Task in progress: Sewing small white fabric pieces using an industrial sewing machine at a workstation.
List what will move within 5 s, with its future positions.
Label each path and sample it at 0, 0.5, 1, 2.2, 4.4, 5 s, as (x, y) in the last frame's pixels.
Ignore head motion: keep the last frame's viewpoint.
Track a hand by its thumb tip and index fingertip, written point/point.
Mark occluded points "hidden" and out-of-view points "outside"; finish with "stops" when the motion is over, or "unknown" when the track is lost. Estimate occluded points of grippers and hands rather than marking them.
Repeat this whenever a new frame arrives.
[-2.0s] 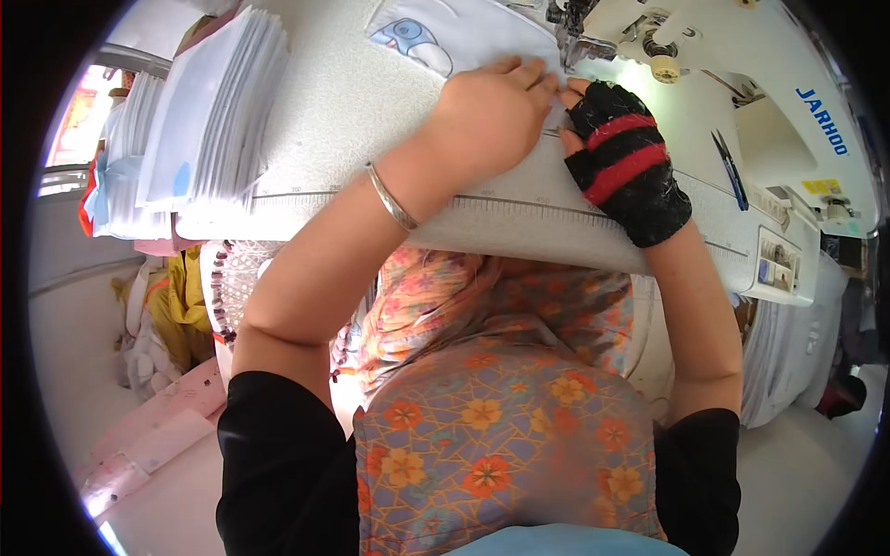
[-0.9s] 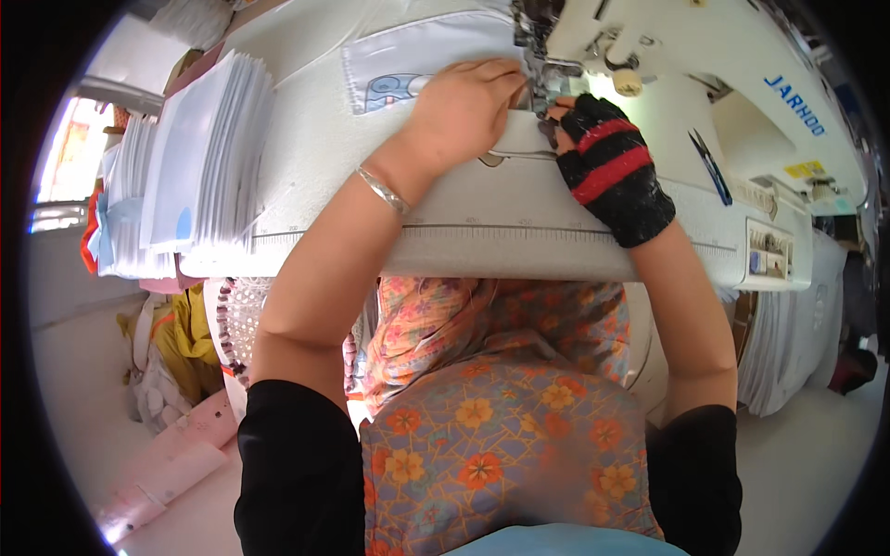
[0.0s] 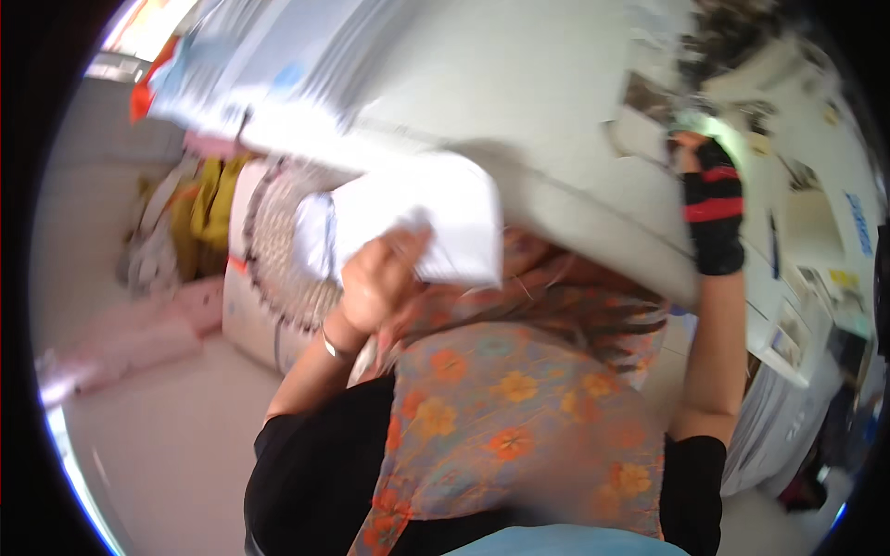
white fabric piece with cartoon print: (424, 220) (333, 247) (353, 243) stops
white fabric piece with blue circle: (285, 35) (292, 39) (298, 43) (552, 164) (563, 159) (559, 152)
left hand: (407, 262)/(428, 229) (330, 230)/(306, 223) (333, 39)/(320, 31) (615, 207)/(606, 190) (645, 152)/(662, 126) (642, 160)/(658, 133)
right hand: (692, 154)/(683, 140) (699, 146)/(687, 131) (690, 149)/(679, 136) (655, 206)/(642, 176) (667, 158)/(665, 130) (670, 179)/(655, 149)

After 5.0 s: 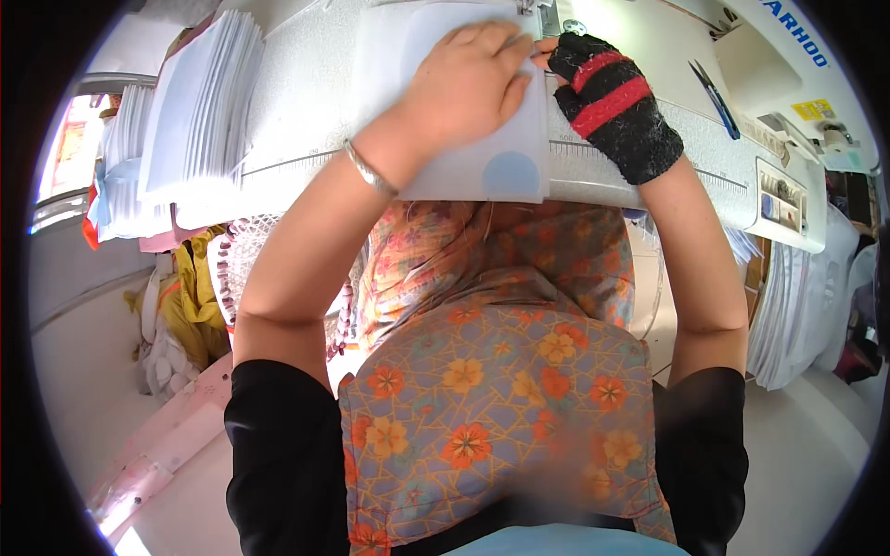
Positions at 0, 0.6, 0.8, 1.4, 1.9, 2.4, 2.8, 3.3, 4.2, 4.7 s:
white fabric piece with blue circle: (452, 108) (456, 53) (454, 34) outside outside (433, 78) (433, 84) (435, 69) (427, 70) (421, 29)
thin white fabric strip: hidden hidden hidden hidden hidden (331, 29) (336, 135) outside hidden hidden
left hand: (522, 77)/(528, 42) (509, 102)/(530, 68) (498, 90)/(528, 65) (492, 40)/(513, 24) (495, 31)/(511, 13) (506, 68)/(507, 48) (402, 6)/outside unknown

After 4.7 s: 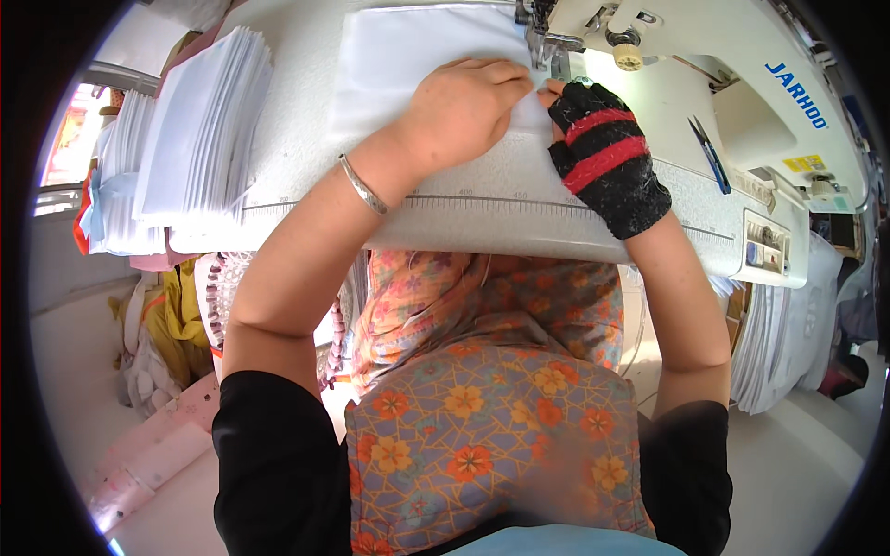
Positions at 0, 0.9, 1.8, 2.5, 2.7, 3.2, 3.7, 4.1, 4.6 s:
white fabric piece with blue circle: (434, 72) (457, 146) (493, 160) (484, 84) (484, 57) (471, 47) (443, 56) (439, 51) (432, 30)
left hand: (505, 101)/(526, 86) (493, 100)/(503, 84) (524, 142)/(529, 89) (504, 106)/(526, 88) (503, 99)/(527, 83) (503, 95)/(525, 71) (515, 117)/(524, 87) (507, 114)/(524, 89) (505, 77)/(517, 57)
right hand: (565, 128)/(542, 96) (550, 123)/(535, 98) (564, 137)/(545, 117) (542, 144)/(541, 103) (538, 144)/(543, 99) (537, 143)/(538, 93) (544, 135)/(539, 95) (549, 134)/(541, 100) (559, 123)/(548, 98)

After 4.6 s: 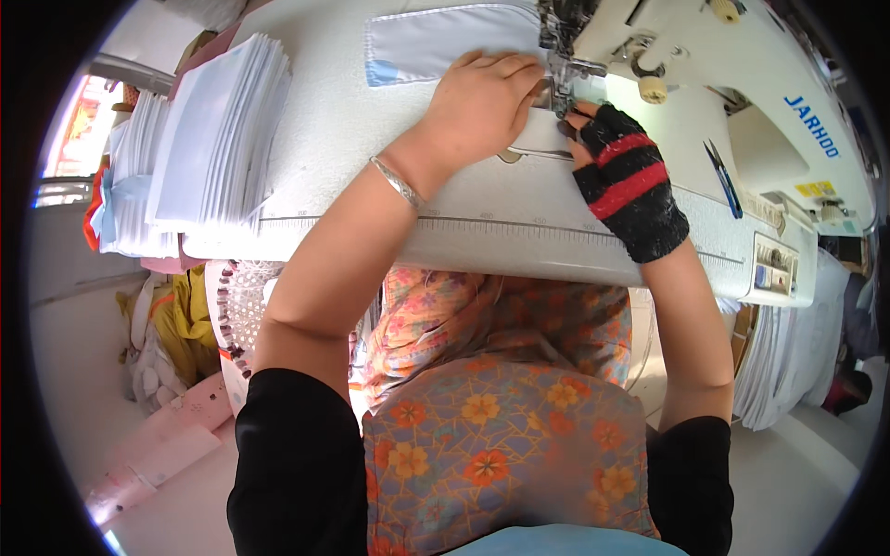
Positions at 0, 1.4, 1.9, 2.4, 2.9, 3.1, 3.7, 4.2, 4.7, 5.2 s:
white fabric piece with blue circle: (452, 44) (316, 312) (289, 344) (289, 344) (289, 344) (289, 344) hidden hidden hidden hidden
plain white fabric piece: (202, 129) hidden (194, 163) (204, 120) (197, 116) (186, 130) (461, 195) (457, 194) (469, 192) (476, 188)
left hand: (525, 97)/(537, 76) (305, 325)/(288, 312) (217, 144)/(204, 135) (213, 131)/(212, 134) (211, 133)/(206, 120) (196, 139)/(205, 110) (531, 189)/(517, 175) (518, 160)/(530, 132) (547, 163)/(559, 124) (554, 161)/(560, 116)
right hand: (578, 145)/(568, 120) (617, 112)/(598, 99) (600, 125)/(583, 110) (590, 131)/(576, 115) (590, 129)/(578, 114) (587, 130)/(575, 117) (570, 206)/(551, 179) (571, 206)/(548, 180) (577, 139)/(565, 115) (579, 134)/(567, 105)

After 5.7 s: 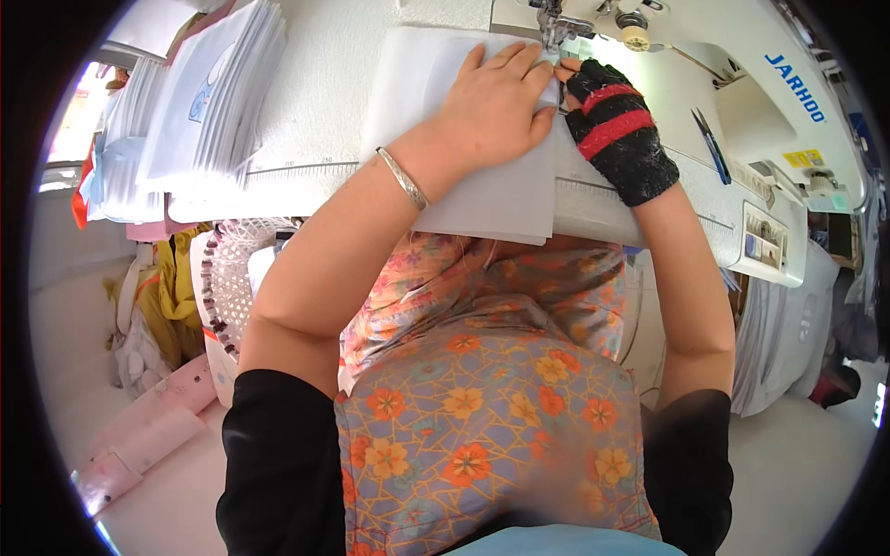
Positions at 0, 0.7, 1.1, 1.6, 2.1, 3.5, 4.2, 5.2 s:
plain white fabric piece: (466, 136) (466, 128) (466, 128) (473, 80) (468, 31) (454, 103) (449, 74) (447, 46)
left hand: (544, 107)/(545, 63) (463, 67)/(478, 46) (529, 194)/(545, 159) (518, 154)/(537, 130) (515, 89)/(535, 73) (533, 103)/(545, 71) (517, 99)/(537, 87) (517, 68)/(536, 53)
right hand: (573, 97)/(554, 72) (574, 120)/(551, 104) (578, 138)/(548, 121) (571, 139)/(549, 106) (570, 110)/(550, 84) (573, 111)/(554, 84) (577, 118)/(554, 90) (577, 97)/(558, 74)

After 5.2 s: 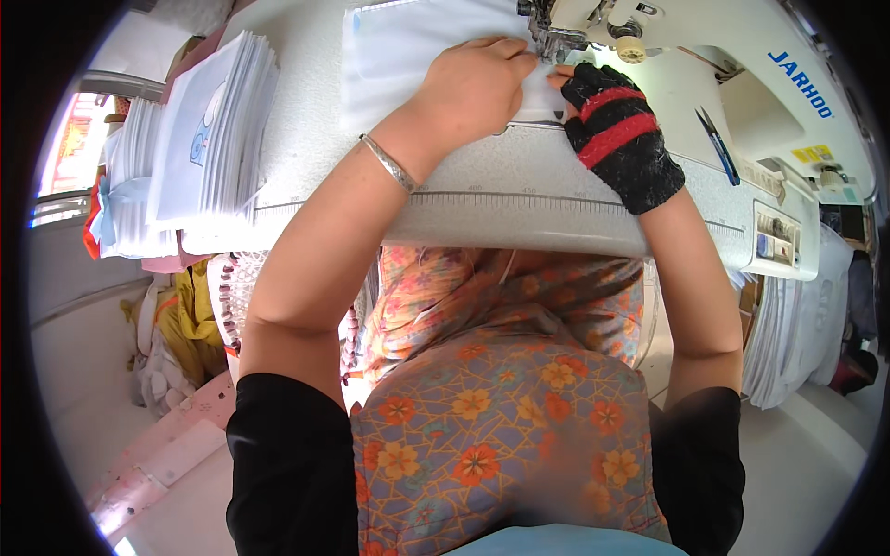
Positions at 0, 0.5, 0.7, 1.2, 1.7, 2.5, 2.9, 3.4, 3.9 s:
plain white fabric piece: (438, 63) (499, 164) (518, 164) (500, 137) (490, 61) (442, 51) (440, 47) (435, 18) (435, 16)
left hand: (511, 80)/(530, 62) (511, 128)/(526, 82) (535, 153)/(541, 96) (529, 130)/(538, 87) (518, 103)/(535, 82) (520, 114)/(532, 84) (520, 117)/(533, 89) (511, 83)/(525, 61) (443, 60)/(451, 43)
right hand: (576, 104)/(555, 82) (570, 109)/(556, 92) (572, 115)/(556, 98) (571, 116)/(554, 95) (565, 124)/(551, 95) (565, 115)/(547, 83) (566, 114)/(552, 88) (568, 102)/(560, 84) (582, 97)/(570, 83)

